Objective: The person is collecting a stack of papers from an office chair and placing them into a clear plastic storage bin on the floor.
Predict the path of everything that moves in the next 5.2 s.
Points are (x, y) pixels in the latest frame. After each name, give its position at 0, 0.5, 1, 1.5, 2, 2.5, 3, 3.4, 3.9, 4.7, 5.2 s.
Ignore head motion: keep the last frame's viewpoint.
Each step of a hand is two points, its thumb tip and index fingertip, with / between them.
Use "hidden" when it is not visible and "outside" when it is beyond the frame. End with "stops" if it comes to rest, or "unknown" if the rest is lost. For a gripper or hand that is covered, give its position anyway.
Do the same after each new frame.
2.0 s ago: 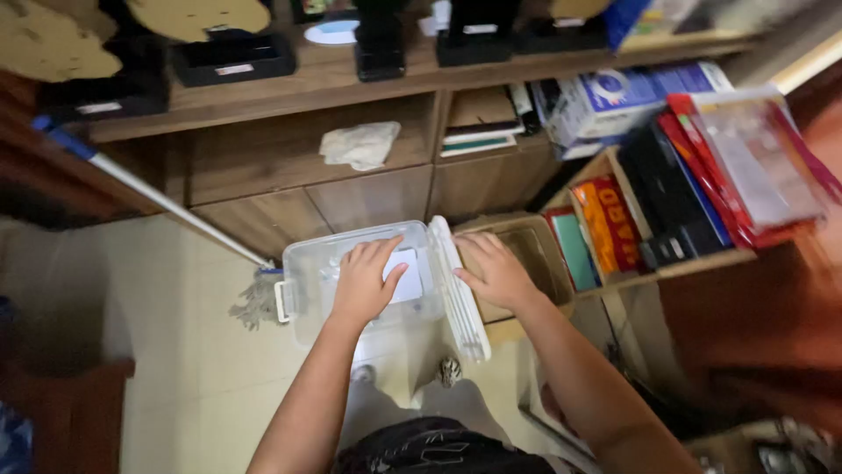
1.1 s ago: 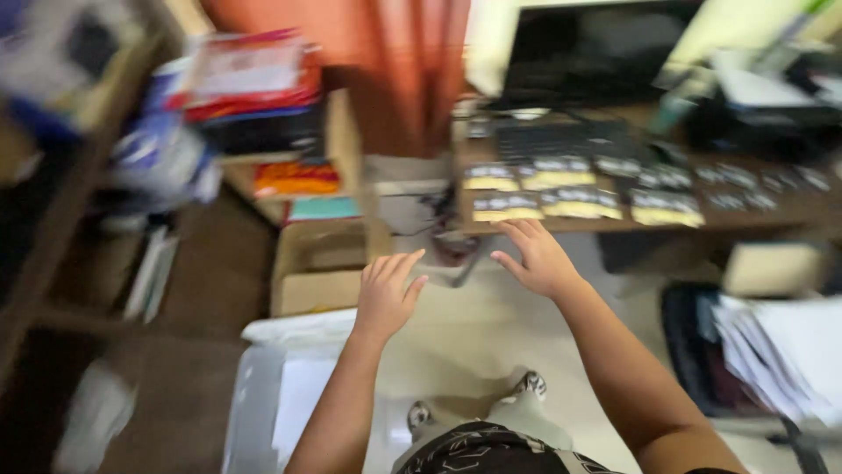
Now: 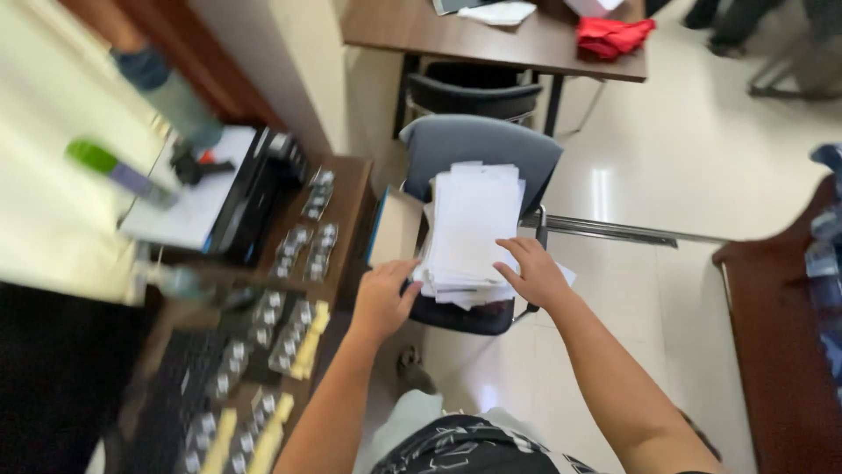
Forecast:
stack of white paper sheets: (474, 228) (474, 228) (474, 228) (478, 229) (475, 233) (482, 232) (474, 227) (498, 233) (504, 229) (504, 233) (505, 236)
left hand: (419, 285)/(417, 261) (448, 217)/(449, 204) (449, 231)/(431, 223) (459, 236)/(447, 235) (452, 231)/(446, 223) (463, 233)/(452, 218) (462, 225)/(456, 215) (466, 235)/(456, 223) (468, 230)/(458, 219) (477, 227)/(476, 209) (482, 231)/(474, 212)
right hand: (496, 265)/(499, 242) (516, 223)/(522, 209) (508, 221)/(513, 219) (504, 223)/(520, 213) (499, 224)/(508, 218) (502, 222)/(521, 216) (495, 221)/(499, 212) (521, 226)/(531, 214) (526, 225)/(536, 217) (518, 231)/(536, 224) (525, 233)/(534, 230)

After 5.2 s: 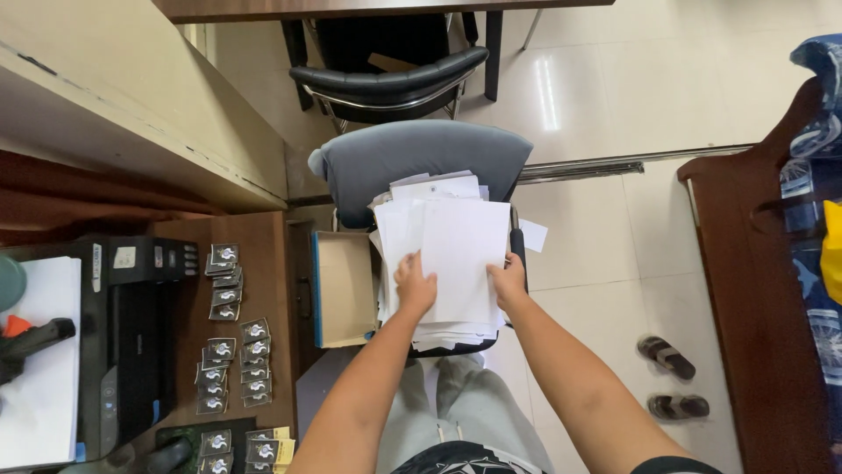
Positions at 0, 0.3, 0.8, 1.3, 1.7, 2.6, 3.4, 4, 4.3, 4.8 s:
stack of white paper sheets: (463, 261) (464, 262) (474, 259) (475, 260) (452, 237) (443, 205) (445, 224) (409, 197) (374, 197) (370, 223)
left hand: (434, 276)/(418, 251) (430, 277)/(416, 254) (447, 272)/(442, 251) (447, 276)/(437, 255) (432, 240)/(423, 213) (414, 227)/(401, 207) (417, 236)/(413, 225) (392, 237)/(383, 227) (366, 240)/(354, 229) (364, 263)/(355, 252)
right hand: (487, 265)/(497, 254) (493, 265)/(502, 252) (492, 264)/(502, 253) (493, 264)/(501, 252) (488, 227)/(496, 215) (478, 226)/(482, 208) (474, 235)/(479, 219) (486, 267)/(508, 248) (478, 278)/(490, 269) (487, 259)/(498, 251)

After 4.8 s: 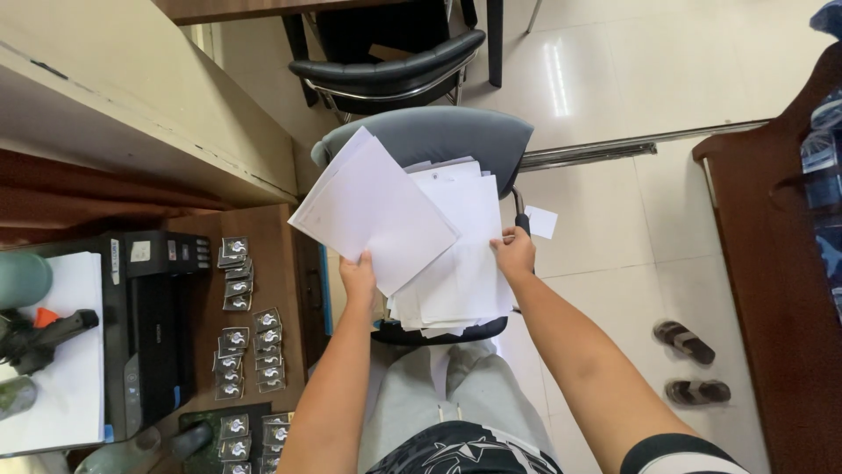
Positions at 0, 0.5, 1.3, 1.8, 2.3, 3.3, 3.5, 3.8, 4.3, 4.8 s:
stack of white paper sheets: (374, 211) (416, 233) (445, 250) (437, 249) (432, 239) (448, 214) (446, 213) (450, 214) (445, 199) (464, 192)
left hand: (369, 250)/(360, 240) (396, 261)/(395, 252) (421, 265)/(413, 245) (402, 248)/(396, 242) (349, 240)/(405, 236) (414, 237)/(412, 223) (413, 240)/(411, 226) (415, 239)/(413, 226) (408, 233)/(409, 221) (355, 250)/(392, 239)
right hand: (492, 243)/(504, 235) (498, 236)/(506, 235) (478, 250)/(481, 227) (464, 247)/(461, 220) (462, 239)/(460, 216) (482, 223)/(491, 207) (483, 223)/(493, 205) (484, 227)/(494, 205) (489, 220)/(495, 197) (489, 229)/(495, 202)

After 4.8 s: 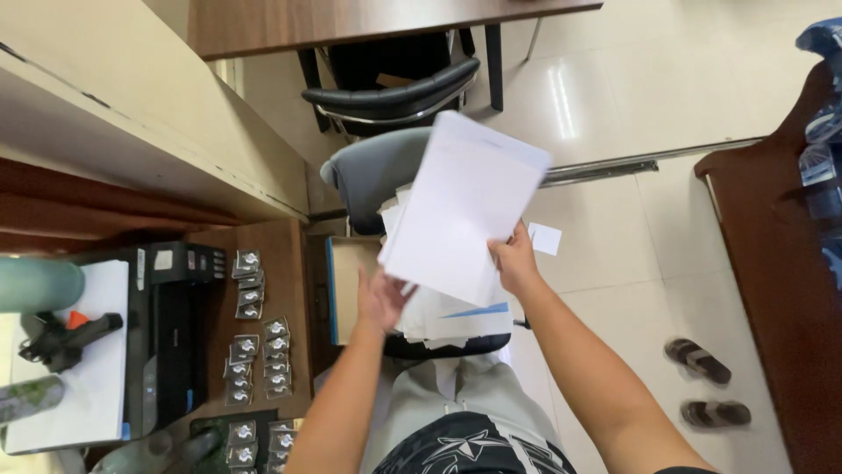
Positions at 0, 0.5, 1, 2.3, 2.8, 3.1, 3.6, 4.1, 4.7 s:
stack of white paper sheets: (463, 208) (439, 216) (449, 240) (443, 247) (456, 223) (476, 217) (455, 216) (453, 235) (447, 223)
left hand: (361, 264)/(397, 254) (398, 260)/(389, 251) (395, 248)/(391, 238) (398, 272)/(401, 272) (421, 274)/(422, 267) (404, 266)/(396, 248) (418, 233)/(413, 213) (420, 246)/(419, 235) (417, 237)/(416, 225)
right hand: (487, 242)/(493, 217) (466, 257)/(480, 227) (490, 249)/(490, 231) (499, 246)/(505, 234) (471, 246)/(473, 227) (499, 232)/(504, 214) (479, 234)/(479, 223) (476, 242)/(476, 236) (477, 233)/(477, 226)

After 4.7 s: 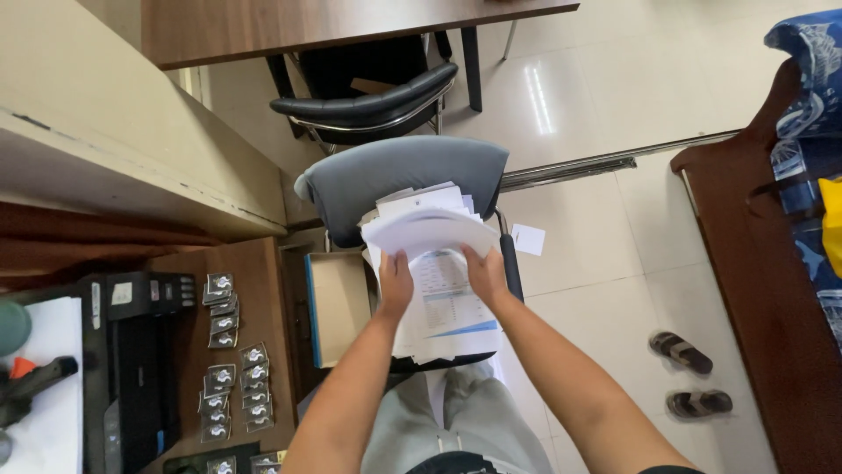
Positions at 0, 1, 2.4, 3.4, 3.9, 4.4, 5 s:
stack of white paper sheets: (432, 234) (428, 286) (383, 337) outside outside outside outside
left hand: (402, 250)/(400, 238) (300, 330)/(380, 302) (330, 375)/(331, 344) outside outside outside outside
right hand: (464, 245)/(463, 237) (461, 299)/(457, 275) (429, 241)/(450, 244) outside outside outside outside

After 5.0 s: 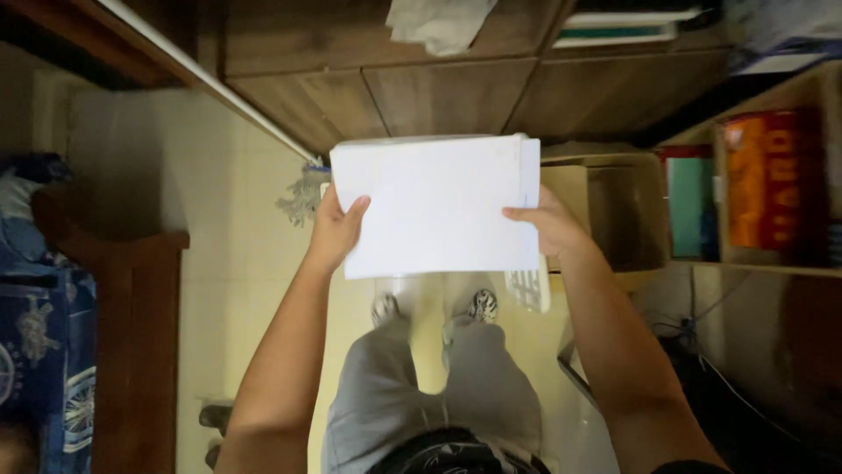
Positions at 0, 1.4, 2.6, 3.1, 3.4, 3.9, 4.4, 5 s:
left hand: (367, 198)/(360, 178) (404, 189)/(400, 182) (416, 216)/(415, 193) (407, 233)/(424, 211) (418, 218)/(416, 197) (402, 190)/(402, 198) (420, 210)/(412, 189) (412, 229)/(422, 200)
right hand: (505, 212)/(499, 185) (463, 195)/(471, 184) (452, 234)/(440, 197) (457, 231)/(441, 197) stops

